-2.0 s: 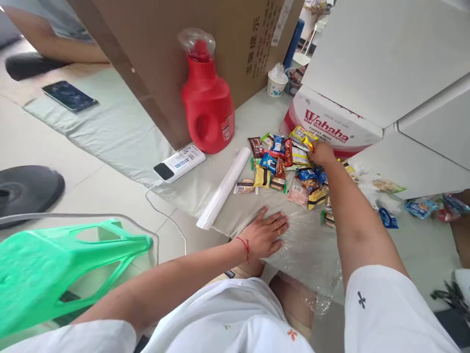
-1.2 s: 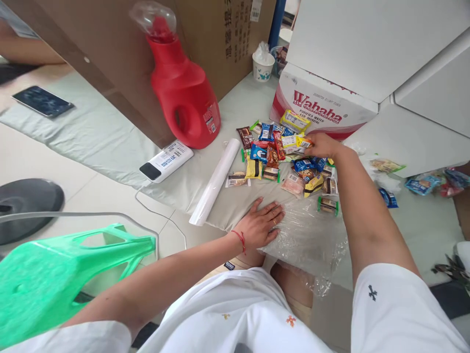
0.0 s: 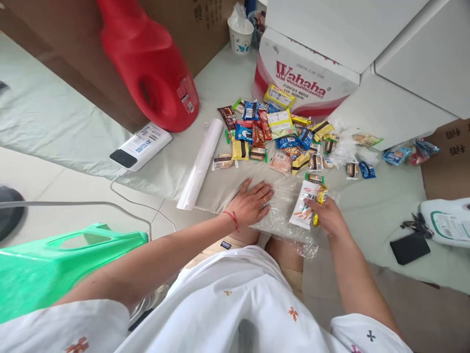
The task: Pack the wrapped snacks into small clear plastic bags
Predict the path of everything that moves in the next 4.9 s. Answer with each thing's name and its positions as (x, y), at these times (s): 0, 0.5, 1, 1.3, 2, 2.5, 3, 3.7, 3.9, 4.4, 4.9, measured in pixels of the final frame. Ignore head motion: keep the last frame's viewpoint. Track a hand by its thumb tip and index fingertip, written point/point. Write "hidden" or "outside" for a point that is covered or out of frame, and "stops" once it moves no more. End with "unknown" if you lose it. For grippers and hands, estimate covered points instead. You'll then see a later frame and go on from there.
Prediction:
clear plastic wrap sheet: (288, 218) (288, 218) (288, 218) (288, 218) (288, 218) (288, 218) (288, 218) (312, 224) (313, 223) (322, 225) (316, 221)
white snack packet: (304, 205) (285, 206) (285, 206) (285, 206) (285, 206) (285, 206) (285, 206) (285, 206) (285, 206) (298, 223) (297, 223)
narrow yellow-orange snack packet: (320, 201) (325, 207) (304, 203) (292, 201) (291, 205) (291, 205) (291, 205) (291, 205) (291, 205) (298, 210) (296, 211)
pale green snack packet: (281, 124) (281, 124) (281, 124) (281, 124) (281, 124) (278, 118) (324, 195) (301, 213) (301, 213) (305, 207) (303, 207)
left hand: (270, 207)/(275, 193) (270, 206)/(276, 193) (270, 206)/(277, 192) (270, 206)/(276, 192) (270, 206)/(275, 193) (269, 206)/(275, 192) (270, 206)/(276, 192) (295, 177)/(284, 165) (308, 187)/(295, 160) (304, 191)/(318, 177) (278, 207)/(282, 202)
right hand: (303, 198)/(305, 196) (312, 199)/(321, 193) unknown

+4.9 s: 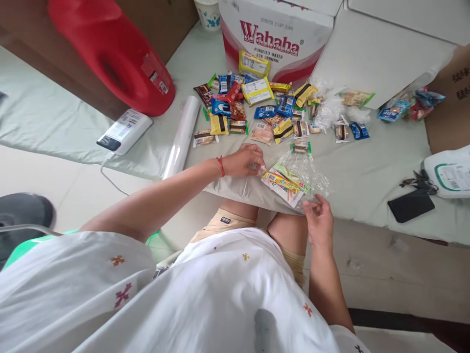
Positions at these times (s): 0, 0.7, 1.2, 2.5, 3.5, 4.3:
clear plastic wrap sheet: (294, 179) (292, 176) (284, 177) (285, 185) (293, 189) (288, 188)
narrow yellow-orange snack packet: (283, 180) (285, 180) (287, 183) (288, 184) (296, 183) hidden
left hand: (260, 175)/(266, 171) (270, 156)/(269, 156) (273, 157)/(274, 143) (281, 170)/(285, 168) (285, 183)/(296, 173) (292, 204)/(295, 194)
right hand: (305, 202)/(313, 195) (325, 186)/(327, 182) (309, 170)/(314, 173) (281, 208)/(276, 194) (300, 218)/(294, 212) (292, 194)/(294, 195)

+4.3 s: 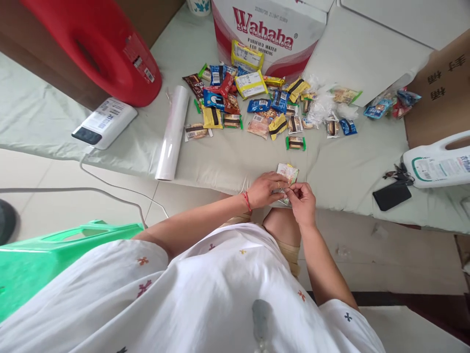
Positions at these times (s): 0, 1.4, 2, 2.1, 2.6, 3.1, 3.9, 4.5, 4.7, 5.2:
white snack packet: hidden hidden (290, 180) (288, 176) (280, 183) (279, 182) (292, 178) (292, 173) (294, 179) (286, 182)
left hand: (288, 197)/(291, 188) (281, 182)/(284, 168) (289, 169)/(284, 168) (288, 166)/(282, 167) (282, 177)/(295, 154) (283, 171)/(291, 157) (286, 151)/(289, 150) (293, 162)/(290, 159) (294, 168)/(293, 166) (287, 170)/(292, 165)
right hand: (288, 188)/(289, 189) (285, 199)/(282, 178) (300, 192)/(298, 182) (301, 189)/(299, 183) (288, 192)/(281, 189) (284, 190)/(281, 187) (293, 186)/(289, 190) (300, 194)/(297, 187) (296, 194)/(296, 185) (291, 193)/(286, 188)

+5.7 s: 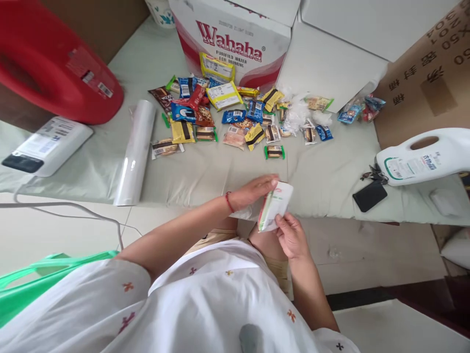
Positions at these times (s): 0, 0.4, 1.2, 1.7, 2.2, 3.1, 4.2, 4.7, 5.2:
clear plastic wrap sheet: (275, 206) (350, 153) (368, 100) stops
white snack packet: (275, 206) (350, 151) hidden hidden hidden hidden hidden hidden hidden
crumpled clear plastic wrap: (297, 113) (297, 113) (297, 113) (297, 113) (303, 140) (270, 193) (277, 202) (274, 202) (267, 194)
left hand: (278, 181)/(280, 183) (214, 175)/(212, 169) (216, 174)/(214, 168) (215, 173)/(215, 168) (206, 169)/(208, 170) (261, 196)/(257, 198) (270, 214)/(259, 202) (248, 198)/(244, 202) (237, 194)/(233, 197)
right hand: (280, 214)/(276, 210) (353, 149)/(355, 154) (336, 141)/(336, 141) (311, 99)/(309, 95) (299, 140)/(303, 142) (273, 200)/(274, 198) (286, 207)/(288, 208) (300, 213)/(301, 210) unknown

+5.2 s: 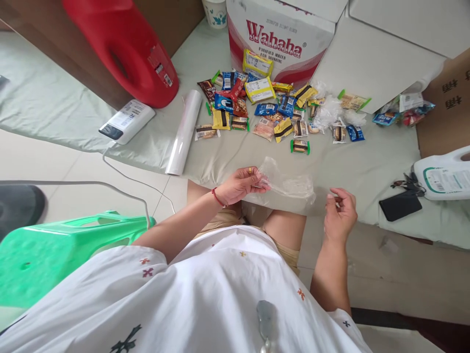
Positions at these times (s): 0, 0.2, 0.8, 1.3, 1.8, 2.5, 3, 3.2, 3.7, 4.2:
crumpled clear plastic wrap: (288, 184) (285, 182) (277, 177) (276, 186) (270, 187) (310, 187) (323, 190) (324, 200) (306, 188) (296, 176)
left hand: (264, 176)/(259, 180) (262, 175)/(257, 179) (265, 186)/(264, 184) (251, 171)/(246, 174) (243, 159)/(239, 171) (278, 214)/(278, 204) (304, 204)/(302, 204) (299, 203)/(296, 201) (285, 174)/(282, 174) (277, 162)/(272, 162)

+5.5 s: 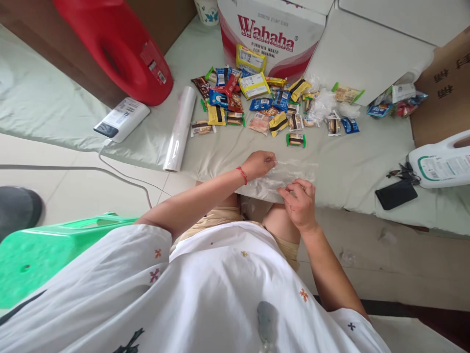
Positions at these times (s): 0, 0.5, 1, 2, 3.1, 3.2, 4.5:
crumpled clear plastic wrap: (286, 179) (278, 176) (273, 176) (284, 182) (277, 178) stops
yellow snack packet with white label: (254, 85) (254, 85) (254, 85) (254, 85) (254, 85) (249, 89) (275, 169)
left hand: (276, 163)/(274, 167) (260, 146)/(257, 154) (258, 148)/(255, 157) (269, 163)/(275, 164) (259, 178)/(264, 155) (259, 178)/(265, 155) (251, 159)/(249, 156)
right hand: (284, 192)/(274, 192) (296, 213)/(291, 208) (287, 161)/(293, 156) (250, 204)/(248, 184) (256, 90)/(255, 77) (251, 96)/(248, 76) (281, 148)/(277, 148)

